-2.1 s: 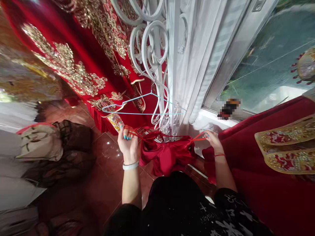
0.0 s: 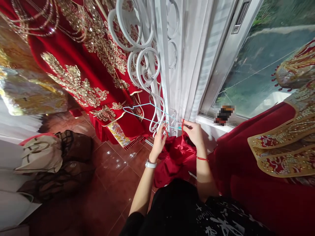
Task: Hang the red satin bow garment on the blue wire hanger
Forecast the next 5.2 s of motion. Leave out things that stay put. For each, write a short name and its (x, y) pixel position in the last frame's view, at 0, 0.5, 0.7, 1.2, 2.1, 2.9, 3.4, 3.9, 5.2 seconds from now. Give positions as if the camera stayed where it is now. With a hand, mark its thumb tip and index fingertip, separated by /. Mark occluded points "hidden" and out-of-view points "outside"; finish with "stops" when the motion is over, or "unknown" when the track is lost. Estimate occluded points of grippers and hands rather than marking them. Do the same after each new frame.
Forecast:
red satin bow garment: (176, 156) (172, 156) (172, 156) (166, 157) (162, 159) stops
left hand: (167, 136)/(165, 123) (163, 137)/(164, 127) (161, 139)/(159, 131) (130, 143)/(120, 140) (116, 136)/(118, 134) (120, 136)/(113, 135) (126, 132)/(107, 122) (126, 127)/(115, 115) (136, 127)/(140, 125)
right hand: (181, 125)/(178, 122) (173, 124)/(174, 125) (175, 122)/(176, 115) (178, 112)/(178, 116) (178, 114)/(178, 116) (136, 135)/(131, 131) (133, 137)/(129, 139) (132, 139)/(131, 136) (137, 138)/(136, 141)

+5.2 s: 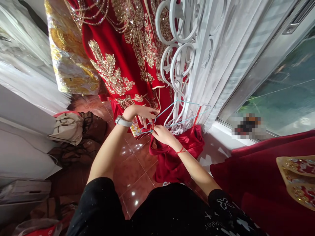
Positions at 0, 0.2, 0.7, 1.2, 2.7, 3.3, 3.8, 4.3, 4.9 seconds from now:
red satin bow garment: (173, 158) (174, 157) (175, 159) (174, 157) (174, 154) (175, 148) (178, 150) (179, 149) (182, 147)
left hand: (155, 120)/(158, 119) (149, 119)/(151, 117) (157, 156)/(161, 154) (148, 142)/(144, 140) (158, 128)/(158, 124) (155, 125)/(154, 125) stops
right hand: (152, 131)/(151, 133) (156, 132)/(154, 134) (158, 132)/(153, 132) (158, 133)/(156, 135) (163, 133)/(156, 126) (200, 137)/(201, 133) (220, 134)/(218, 134) (223, 117)/(222, 115) (214, 110)/(213, 110)

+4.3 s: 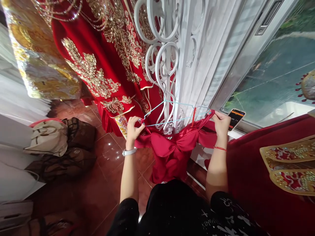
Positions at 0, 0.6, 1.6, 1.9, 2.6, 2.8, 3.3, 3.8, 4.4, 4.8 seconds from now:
red satin bow garment: (172, 148) (175, 146) (170, 147) (169, 148) (168, 151) (167, 151) (166, 152) (168, 151) (168, 148) (169, 147)
left hand: (144, 124)/(143, 123) (145, 125)/(145, 124) (142, 126)/(141, 125) (142, 126)/(140, 122) (138, 140)/(134, 135) (135, 139)/(134, 135) (142, 123)/(142, 119) (143, 125)/(142, 117) (147, 122)/(148, 117) (145, 120)/(145, 115)
right hand: (210, 113)/(209, 112) (202, 107)/(201, 107) (195, 111)/(192, 110) (193, 113)/(194, 110) (143, 126)/(140, 126) (144, 127)/(142, 127) (146, 129)/(142, 129) (149, 130)/(143, 130) (153, 129)/(149, 132) (172, 122)/(167, 117)

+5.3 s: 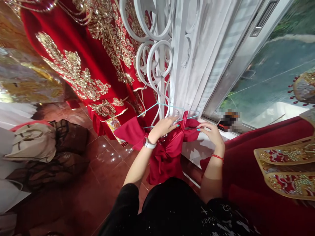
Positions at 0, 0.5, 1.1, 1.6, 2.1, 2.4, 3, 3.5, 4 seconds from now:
red satin bow garment: (165, 148) (171, 146) (168, 150) (164, 153) (161, 154) (161, 156) (162, 155) (160, 148) (160, 160)
blue wire hanger: (161, 115) (162, 116) (158, 117) (159, 115) (158, 116) (159, 117) (159, 117) (160, 114) (146, 117)
left hand: (178, 126)/(180, 119) (184, 121)/(184, 125) (179, 119)/(180, 114) (151, 126)/(145, 116) (130, 129)/(132, 117) (130, 130)/(131, 119) (128, 127)/(132, 119) (113, 128)/(116, 119) (128, 150)/(131, 142)
right hand: (198, 129)/(197, 129) (200, 113)/(198, 118) (182, 113)/(181, 105) (179, 114)/(179, 107) (186, 113)/(180, 108) (187, 113)/(182, 108) (183, 117)/(185, 113) (188, 113)/(185, 109) (187, 129)/(184, 130)

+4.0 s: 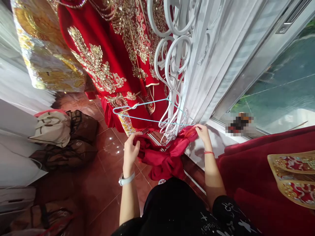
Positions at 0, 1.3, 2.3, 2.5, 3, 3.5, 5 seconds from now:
red satin bow garment: (166, 155) (180, 157) (180, 157) (176, 156) (168, 158) (169, 157) (173, 157)
blue wire hanger: (157, 111) (165, 114) (163, 114) (165, 112) (163, 115) (164, 115) (171, 114)
left hand: (137, 141)/(141, 134) (165, 136)/(174, 123) (160, 139)/(166, 130) (151, 141)/(155, 136) (138, 147)/(143, 143) (139, 146)/(141, 148) (136, 113)/(139, 115)
right hand: (195, 128)/(192, 128) (204, 131)/(204, 128) (194, 124)/(193, 123) (193, 124)/(192, 123) (191, 125)/(192, 123) (192, 125)/(198, 125) (203, 114)/(201, 115)

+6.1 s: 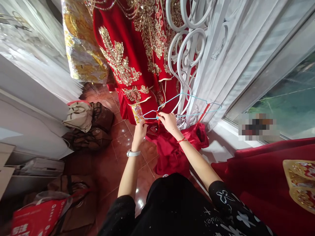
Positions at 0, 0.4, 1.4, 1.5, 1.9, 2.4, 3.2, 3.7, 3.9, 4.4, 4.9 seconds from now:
red satin bow garment: (172, 149) (174, 149) (176, 145) (177, 144) (176, 143) (180, 144) (182, 143) (180, 142) (179, 143) (174, 143) (173, 141)
left hand: (146, 125)/(149, 121) (143, 119)/(138, 112) (152, 115)/(156, 111) (155, 115)/(158, 113) (159, 113)/(158, 115) (158, 113)/(157, 116) (158, 114)/(157, 117) (157, 113)/(157, 116) (158, 113)/(158, 115) (148, 128)/(148, 124) (160, 114)/(161, 109)
right hand: (157, 116)/(157, 118) (158, 117)/(157, 119) (158, 122)/(157, 118) (158, 121)/(156, 116) (200, 134)/(203, 132) (223, 131)/(222, 130) (214, 110)/(212, 109) (213, 110)/(208, 105) (183, 113)/(178, 107) (156, 117)/(155, 118) (159, 119)/(156, 119)

